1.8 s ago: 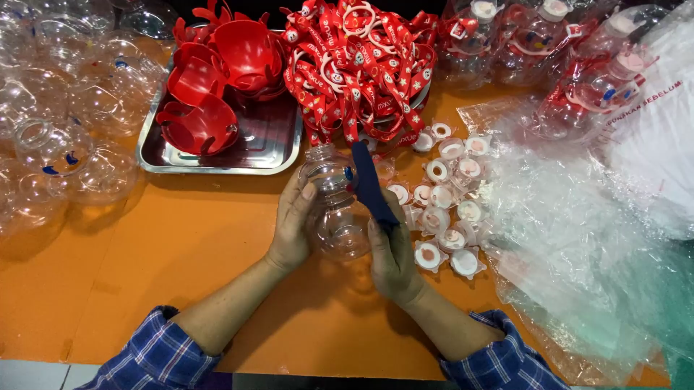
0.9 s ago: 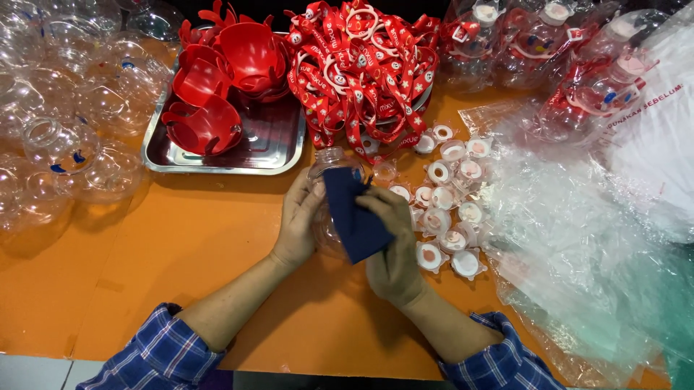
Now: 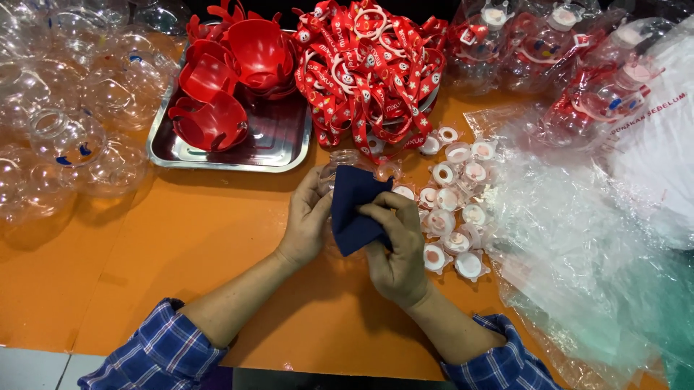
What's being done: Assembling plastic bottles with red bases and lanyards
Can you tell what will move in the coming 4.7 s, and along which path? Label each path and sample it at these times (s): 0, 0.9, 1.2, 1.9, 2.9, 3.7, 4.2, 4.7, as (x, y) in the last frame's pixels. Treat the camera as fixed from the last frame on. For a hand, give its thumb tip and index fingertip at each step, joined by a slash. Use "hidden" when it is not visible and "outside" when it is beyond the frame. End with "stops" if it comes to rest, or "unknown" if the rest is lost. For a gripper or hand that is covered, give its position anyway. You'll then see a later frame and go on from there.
clear snowman-shaped plastic bottle: (345, 199) (346, 200) (351, 207) (344, 196) (333, 185) (333, 177) (338, 181) (339, 194)
dark blue cloth: (356, 208) (350, 214) (383, 186) (355, 212) (339, 218) (387, 199) (393, 176) (356, 207)
left hand: (335, 189)/(343, 169) (329, 181)/(343, 167) (338, 187)/(348, 169) (336, 186)/(343, 163) (323, 174)/(320, 152) (328, 176)/(300, 147) (314, 176)/(315, 144) (346, 186)/(323, 154)
right hand: (372, 228)/(360, 209) (346, 254)/(351, 220) (389, 219)/(378, 202) (347, 248)/(354, 216) (344, 250)/(343, 242) (368, 225)/(374, 196) (368, 224)/(380, 183) (336, 243)/(354, 219)

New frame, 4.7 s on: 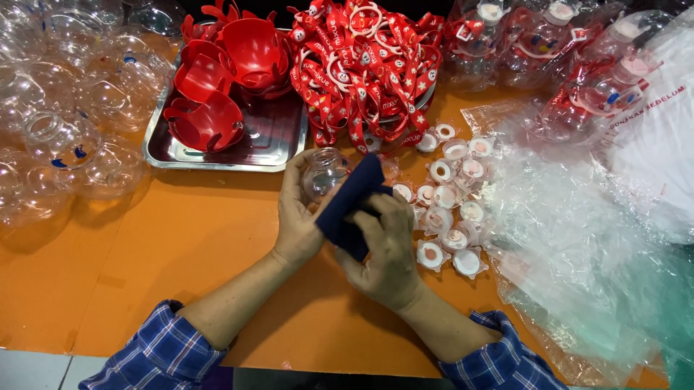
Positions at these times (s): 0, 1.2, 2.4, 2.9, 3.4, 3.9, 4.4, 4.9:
clear snowman-shaped plastic bottle: (334, 193) (338, 190) (334, 202) (325, 180) (324, 193) (315, 195) (316, 181) (316, 181)
dark blue cloth: (351, 206) (357, 203) (329, 203) (320, 220) (304, 280) (312, 272) (318, 268) (321, 267)
left hand: (341, 185)/(318, 153) (331, 172)/(325, 160) (304, 170)/(347, 176) (292, 160)/(324, 159) (307, 181)/(319, 148) (315, 197)/(302, 135) (240, 139)/(220, 120) (227, 134)/(224, 137)
right hand: (332, 242)/(349, 218) (353, 226)/(357, 204) (317, 257)/(314, 210) (327, 258)/(304, 228) (323, 287)/(308, 277) (329, 265)/(329, 273) (330, 260)/(323, 263) (333, 261)/(323, 265)

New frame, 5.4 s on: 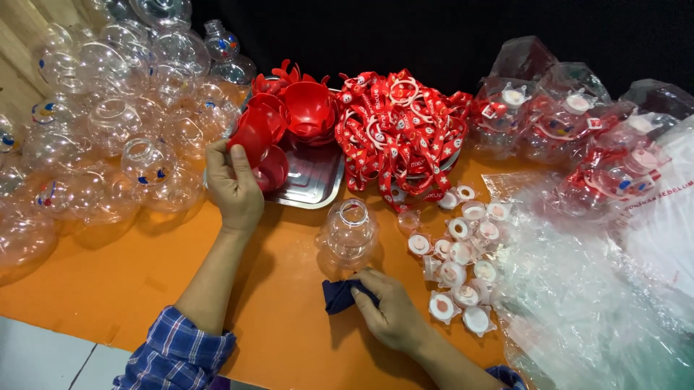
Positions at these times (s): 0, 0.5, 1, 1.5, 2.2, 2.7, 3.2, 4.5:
dark blue cloth: (343, 295) (349, 292) (383, 274) (426, 257) (381, 241) (372, 247) (371, 244) (412, 236)
red plastic bottle base: (250, 138) (243, 132) (262, 165) (358, 247) (371, 257) (366, 263) (363, 261) (390, 249)
left hand: (234, 148)/(239, 152) (214, 144)/(218, 136) (222, 140)/(238, 146) (340, 215)/(338, 230) (366, 247)/(380, 235) (368, 239)/(383, 242) (367, 245)/(378, 242) (371, 242)/(392, 241)
right hand: (353, 290)/(350, 297) (352, 282)/(346, 263) (405, 251)/(387, 245) (418, 263)/(429, 261) (373, 274)/(379, 232) (360, 283)/(369, 239) (361, 279)/(366, 238) (403, 252)/(416, 212)

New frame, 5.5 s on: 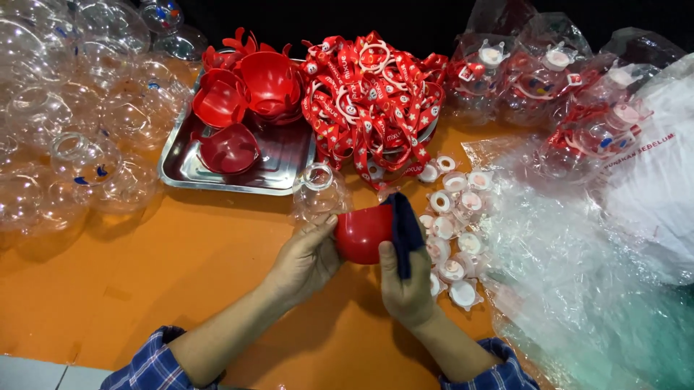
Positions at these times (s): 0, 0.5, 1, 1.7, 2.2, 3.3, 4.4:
dark blue cloth: (404, 231) (368, 265) (351, 275) (356, 261) (353, 282) (362, 241) (365, 283)
red plastic bottle base: (364, 234) (348, 244) (350, 265) (351, 280) (352, 266) (358, 278) (359, 260)
left hand: (335, 217)/(350, 220) (327, 226)/(353, 218) (330, 231)/(358, 226) (341, 237)/(371, 242) (352, 225)/(394, 252) (361, 234)/(372, 240) (356, 221)/(367, 244)
right hand: (385, 246)/(384, 222) (367, 279)/(376, 259) (346, 284)/(339, 271) (368, 267)/(358, 253) (349, 289)/(349, 289) (369, 255)/(361, 233) (376, 279)/(369, 277)

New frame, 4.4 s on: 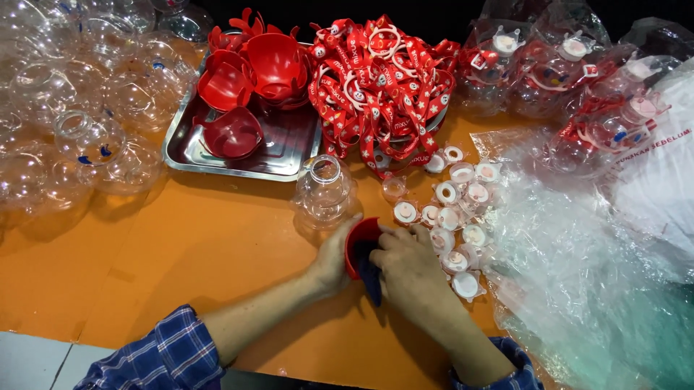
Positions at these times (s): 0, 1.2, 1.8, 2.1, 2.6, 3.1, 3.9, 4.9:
dark blue cloth: (368, 271) (354, 235) (358, 229) (355, 267) (382, 231) (355, 261) (364, 261) (376, 236)
red plastic bottle base: (362, 248) (353, 259) (351, 256) (359, 248) (360, 253) stops
left hand: (361, 208)/(371, 231) (356, 210)/(378, 226) (361, 211)/(402, 235) (359, 209)/(399, 234) (357, 217)/(376, 233) (365, 217)/(402, 236) (365, 221)/(396, 231) (360, 217)/(373, 232)
right hand: (379, 267)/(372, 264) (356, 254)/(347, 234) (358, 250)/(352, 228) (365, 280)/(359, 272) (383, 251)/(386, 239) (351, 280)/(352, 279) (380, 275)/(372, 269) (384, 257)/(383, 245)

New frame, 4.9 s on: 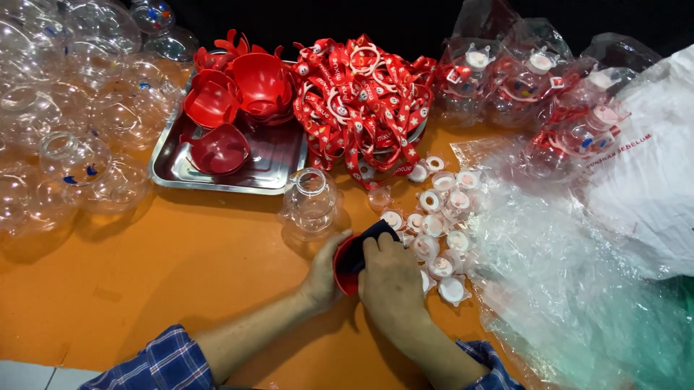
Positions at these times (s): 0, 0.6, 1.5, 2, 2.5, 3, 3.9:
dark blue cloth: (363, 247) (336, 266) (370, 209) (342, 298) (345, 293) (331, 273) (331, 273)
red plastic bottle base: (350, 265) (358, 263) (359, 251) (358, 241) (351, 252) (385, 268) (391, 270)
left hand: (347, 230)/(359, 244) (350, 235)/(363, 237) (343, 229)/(356, 229) (330, 225)/(345, 228) (328, 274)/(345, 258) (342, 303)/(355, 299) (328, 218)/(298, 170)
right hand: (371, 267)/(370, 256) (323, 293)/(328, 265) (384, 240)/(372, 210) (368, 294)/(344, 290) (330, 290)/(331, 266) (411, 256)/(365, 236) (406, 234)/(390, 224)

